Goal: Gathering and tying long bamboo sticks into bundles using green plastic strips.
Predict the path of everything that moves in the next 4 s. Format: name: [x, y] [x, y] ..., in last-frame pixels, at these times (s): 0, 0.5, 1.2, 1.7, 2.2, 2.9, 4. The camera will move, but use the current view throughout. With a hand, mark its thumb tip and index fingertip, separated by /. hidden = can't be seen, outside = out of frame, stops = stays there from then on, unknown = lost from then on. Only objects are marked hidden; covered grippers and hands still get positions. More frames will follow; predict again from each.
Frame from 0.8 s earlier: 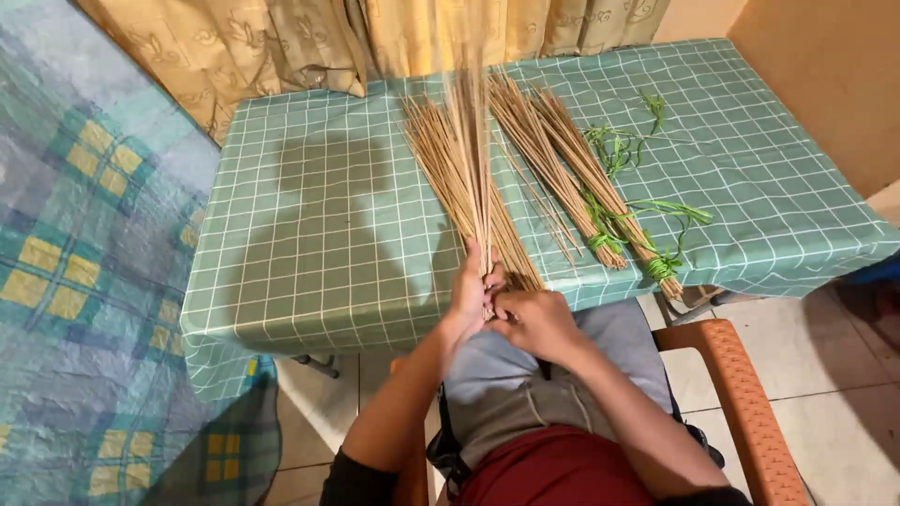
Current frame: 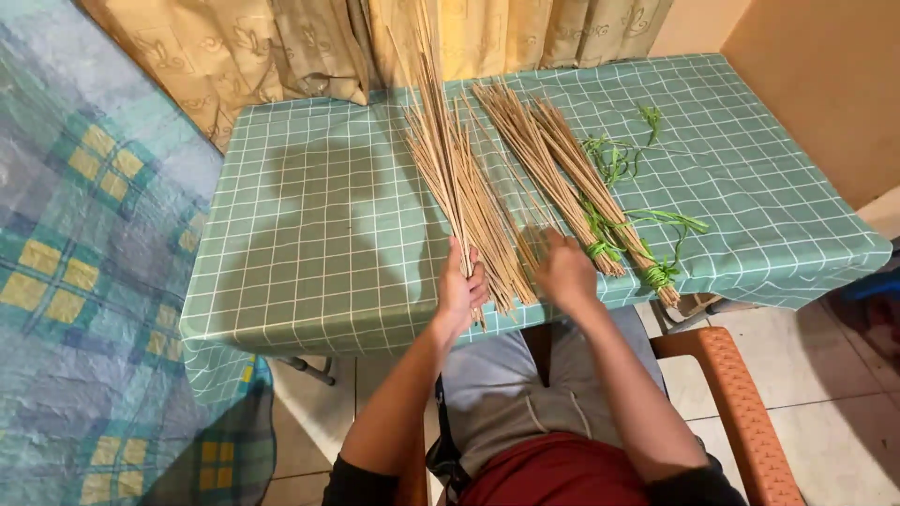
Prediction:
bunch of untied bamboo sticks: [447, 180] [450, 181] [440, 188] [442, 185] [467, 187] [441, 184] [452, 176]
single thin bamboo stick: [506, 218] [510, 195] [447, 214] hidden hidden hidden hidden
single thin bamboo stick: hidden hidden hidden hidden [523, 197] [517, 212] [517, 222]
left hand: [447, 237]/[473, 260] [452, 235]/[480, 258] [485, 241]/[485, 267] [466, 235]/[476, 267] [496, 249]/[487, 274] [474, 242]/[472, 265] [479, 238]/[482, 265]
right hand: [545, 269]/[544, 233] [526, 275]/[529, 235] [503, 291]/[514, 276] [477, 341]/[513, 335] [531, 257]/[538, 270] [566, 254]/[566, 254] [512, 283]/[518, 283]

